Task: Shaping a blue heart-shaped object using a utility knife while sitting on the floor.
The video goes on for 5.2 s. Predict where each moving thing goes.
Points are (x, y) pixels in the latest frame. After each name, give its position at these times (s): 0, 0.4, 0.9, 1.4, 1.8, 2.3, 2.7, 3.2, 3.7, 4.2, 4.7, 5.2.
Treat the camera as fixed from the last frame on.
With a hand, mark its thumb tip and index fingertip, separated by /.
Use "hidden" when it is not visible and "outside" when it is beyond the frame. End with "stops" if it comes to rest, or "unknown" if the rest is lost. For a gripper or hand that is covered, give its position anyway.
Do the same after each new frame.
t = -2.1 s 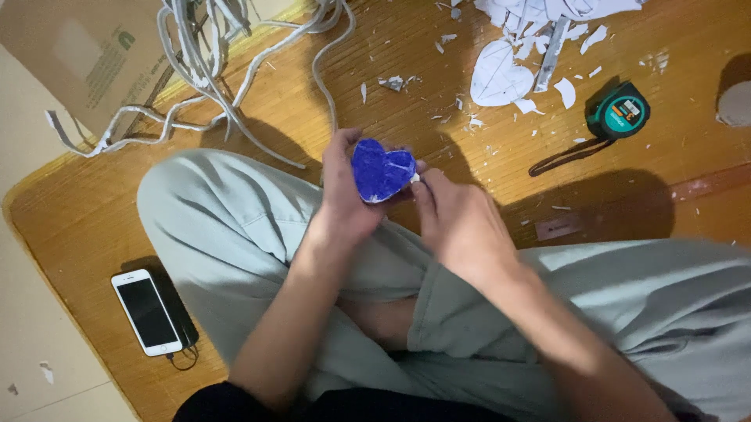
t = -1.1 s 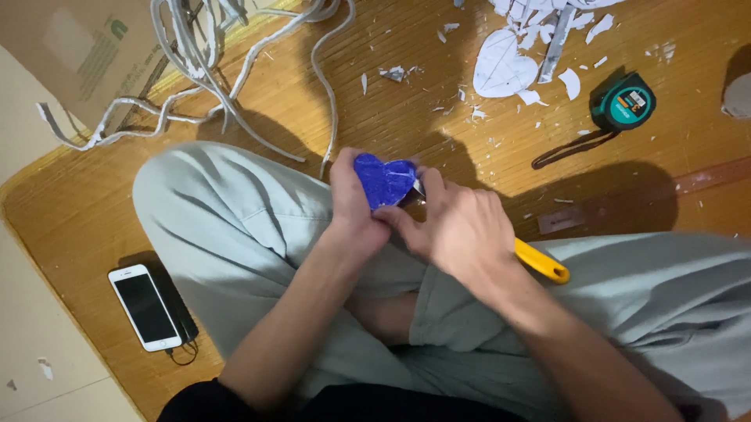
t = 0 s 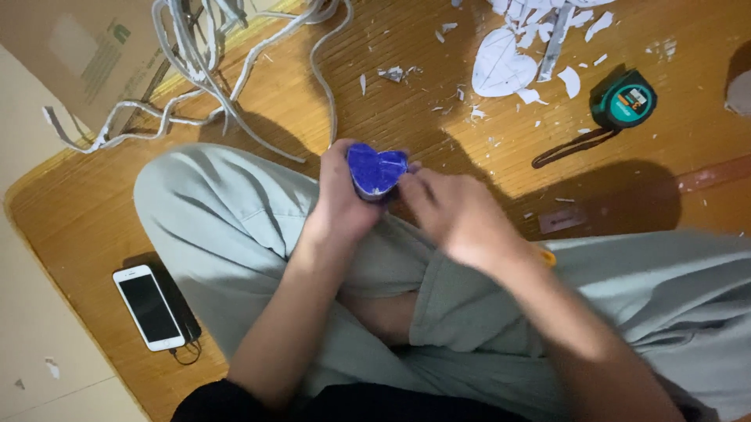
blue heart-shaped object: (377, 171) (377, 167) (376, 174) (391, 165) (387, 170) (385, 168) (385, 162) (388, 165) (387, 172) (389, 166) stops
yellow-handled utility knife: (543, 254) (408, 186) (403, 190) (541, 250) (531, 261) (523, 266) (538, 240) (525, 256) (524, 259) (548, 268) (530, 255) (526, 253)
left hand: (366, 134)/(367, 150) (371, 128)/(369, 141) (359, 133)/(377, 151) (364, 122)/(389, 147) (349, 135)/(376, 153) (351, 131)/(384, 153) (358, 116)/(379, 133) (359, 129)/(369, 153) (372, 128)/(383, 148) (372, 129)/(382, 145) (357, 126)/(384, 147) (346, 128)/(383, 144)
right hand: (408, 179)/(415, 206) (419, 190)/(413, 207) (409, 190)/(418, 222) (384, 193)/(436, 194) (379, 202)/(421, 202) (390, 192)/(428, 183) (376, 193)/(435, 188) (383, 200)/(424, 200) (390, 197)/(425, 198) (381, 195)/(428, 218) (392, 192)/(433, 209) (392, 190)/(433, 189)

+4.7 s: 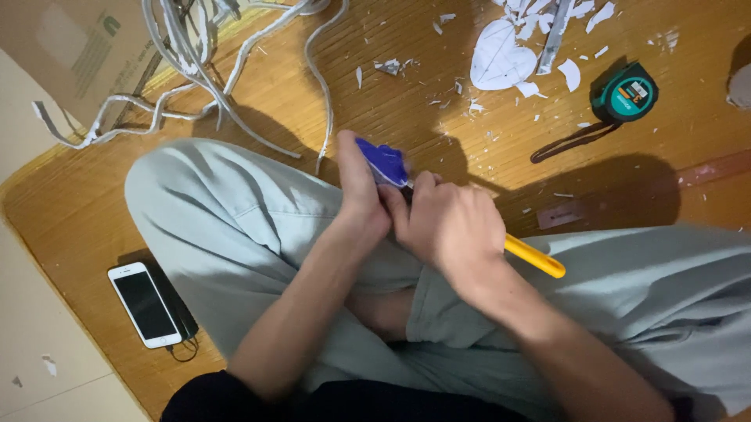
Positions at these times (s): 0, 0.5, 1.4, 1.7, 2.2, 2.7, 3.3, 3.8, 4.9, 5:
blue heart-shaped object: (383, 163) (382, 162) (384, 159) (383, 154) (396, 151) (389, 161) (387, 167) (380, 154) stops
yellow-handled utility knife: (528, 253) (525, 251) (517, 248) (421, 173) (533, 253) (540, 217) (530, 246) (412, 175) (426, 183) (420, 193)
left hand: (353, 123)/(381, 145) (342, 125)/(380, 141) (351, 122)/(393, 138) (354, 110)/(384, 129) (367, 128)/(387, 122) (332, 114)/(388, 138) (347, 129)/(379, 147) (361, 102)/(376, 127) (351, 107)/(393, 134) (352, 109)/(392, 130)
right hand: (388, 190)/(431, 207) (388, 188)/(430, 186) (391, 182)/(419, 208) (404, 177)/(409, 205) (399, 184)/(429, 206) (384, 188)/(435, 194) (394, 198)/(430, 202) (419, 178)/(410, 196) (409, 177)/(412, 208) (382, 185)/(422, 201)

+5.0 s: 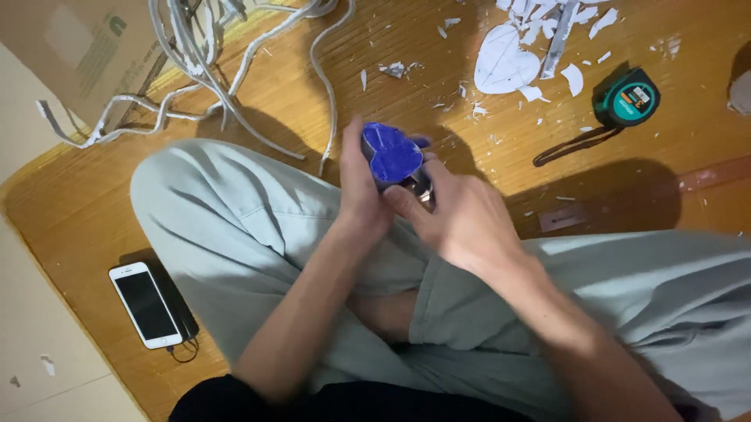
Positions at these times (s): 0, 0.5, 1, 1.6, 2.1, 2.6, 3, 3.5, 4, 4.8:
yellow-handled utility knife: (425, 193) (530, 235) (527, 246) (521, 259) (525, 242) (523, 234) (517, 245) (527, 251) (517, 247) (470, 271)
left hand: (358, 110)/(398, 131) (358, 123)/(386, 135) (349, 114)/(381, 142) (366, 123)/(396, 134) (365, 105)/(409, 127) (362, 114)/(393, 135) (360, 115)/(389, 136) (362, 114)/(391, 137) (359, 111)/(372, 142) (352, 101)/(371, 128)
right hand: (388, 185)/(426, 202) (387, 191)/(432, 199) (396, 189)/(430, 202) (391, 188)/(426, 202) (392, 168)/(430, 193) (381, 180)/(428, 200) (391, 184)/(421, 193) (391, 185)/(417, 208) (387, 185)/(423, 202) (411, 177)/(398, 194)

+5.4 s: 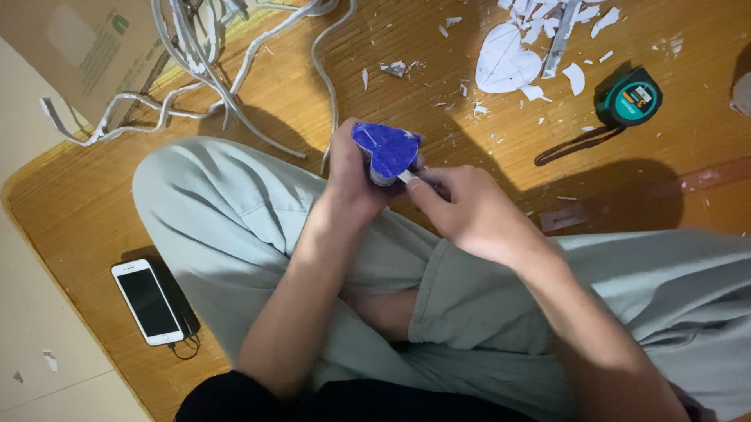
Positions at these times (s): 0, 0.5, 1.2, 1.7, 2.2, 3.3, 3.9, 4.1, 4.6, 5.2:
blue heart-shaped object: (386, 150) (391, 157) (382, 153) (386, 146) (387, 156) (382, 166) (386, 165) (388, 169) (390, 162) (393, 161)
yellow-handled utility knife: (411, 179) (535, 234) (524, 247) (527, 241) (546, 215) (540, 231) (535, 237) (520, 250) (516, 251) (592, 230)
left hand: (370, 112)/(381, 134) (364, 120)/(389, 144) (341, 121)/(381, 147) (344, 133)/(377, 130) (344, 96)/(399, 121) (322, 125)/(378, 137) (340, 122)/(386, 138) (342, 125)/(384, 142) (345, 114)/(390, 133) (364, 120)/(393, 135)
right hand: (410, 177)/(433, 224) (389, 182)/(429, 200) (395, 185)/(426, 198) (402, 174)/(428, 194) (403, 185)/(436, 181) (409, 184)/(438, 191) (402, 186)/(435, 188) (409, 192)/(430, 196) (415, 197)/(429, 198) (462, 185)/(486, 178)

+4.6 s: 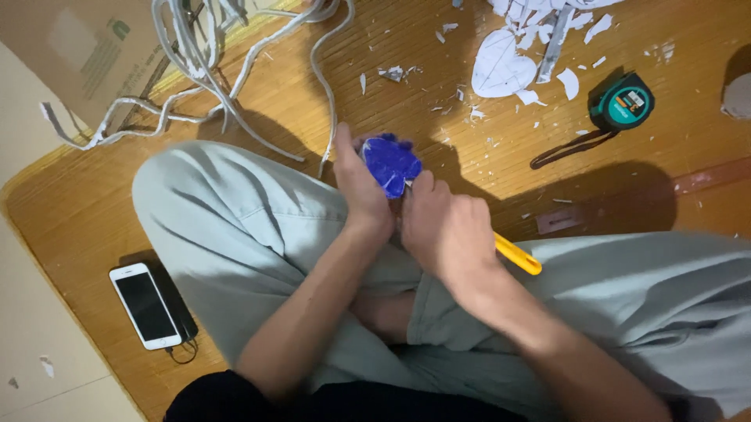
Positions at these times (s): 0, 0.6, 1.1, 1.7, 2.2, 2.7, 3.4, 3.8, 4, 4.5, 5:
blue heart-shaped object: (390, 165) (392, 164) (395, 152) (391, 148) (396, 164) (406, 153) (411, 150) (410, 152) (409, 155) (411, 155) (403, 151)
yellow-handled utility knife: (514, 253) (588, 233) (544, 194) (535, 176) (447, 148) (453, 150) (539, 99) (540, 167) (541, 198) (479, 172) (421, 147)
thin heart-shaped paper cutout: hidden (424, 131) (433, 129) outside outside stops
left hand: (345, 118)/(389, 136) (363, 123)/(392, 138) (327, 113)/(385, 110) (327, 103)/(380, 114) (349, 115)/(404, 128) (360, 116)/(409, 134) (348, 107)/(405, 121) (350, 106)/(413, 116) stops
right hand: (414, 199)/(427, 201) (460, 188)/(484, 181) (440, 164)/(453, 115) (546, 51)/(552, 63) (392, 178)/(405, 167) (406, 171)/(412, 179) (494, 112)/(499, 76) (399, 168)/(434, 144) (406, 172)/(438, 150) (410, 155)/(434, 160) (399, 168)/(415, 154)

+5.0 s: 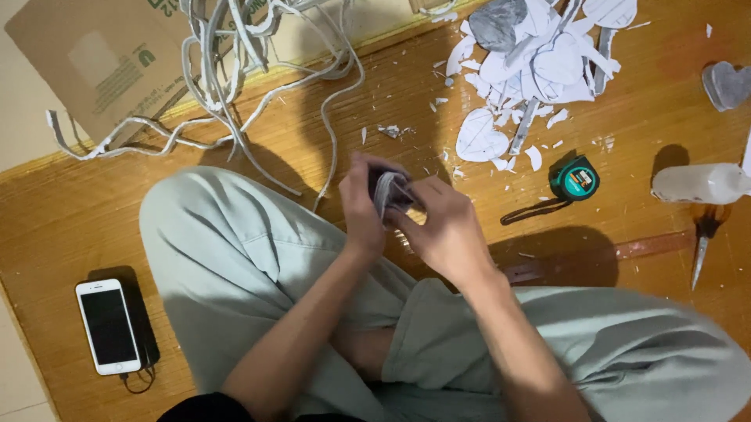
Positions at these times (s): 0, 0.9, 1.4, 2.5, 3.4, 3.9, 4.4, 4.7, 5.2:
blue heart-shaped object: (391, 196) (386, 196) (372, 190) (409, 184) (423, 215) (433, 216) (420, 199) stops
yellow-handled utility knife: (407, 195) (450, 186) (434, 190) (449, 253) (470, 246) (461, 244) (464, 244) (459, 246) (487, 186)
left hand: (351, 154)/(399, 173) (350, 165)/(395, 177) (321, 148)/(361, 161) (396, 162)/(387, 186) (426, 191)/(429, 198) (428, 186)/(431, 197) (409, 168)/(413, 174) (402, 167)/(406, 175) (408, 175)/(411, 184)
right hand: (387, 210)/(401, 199) (410, 191)/(407, 194) (396, 212)/(404, 206) (447, 162)/(423, 185) (446, 186)/(436, 193) (456, 163)/(451, 186) (451, 160)/(444, 172) (436, 186)/(435, 179) (453, 172)/(451, 171)

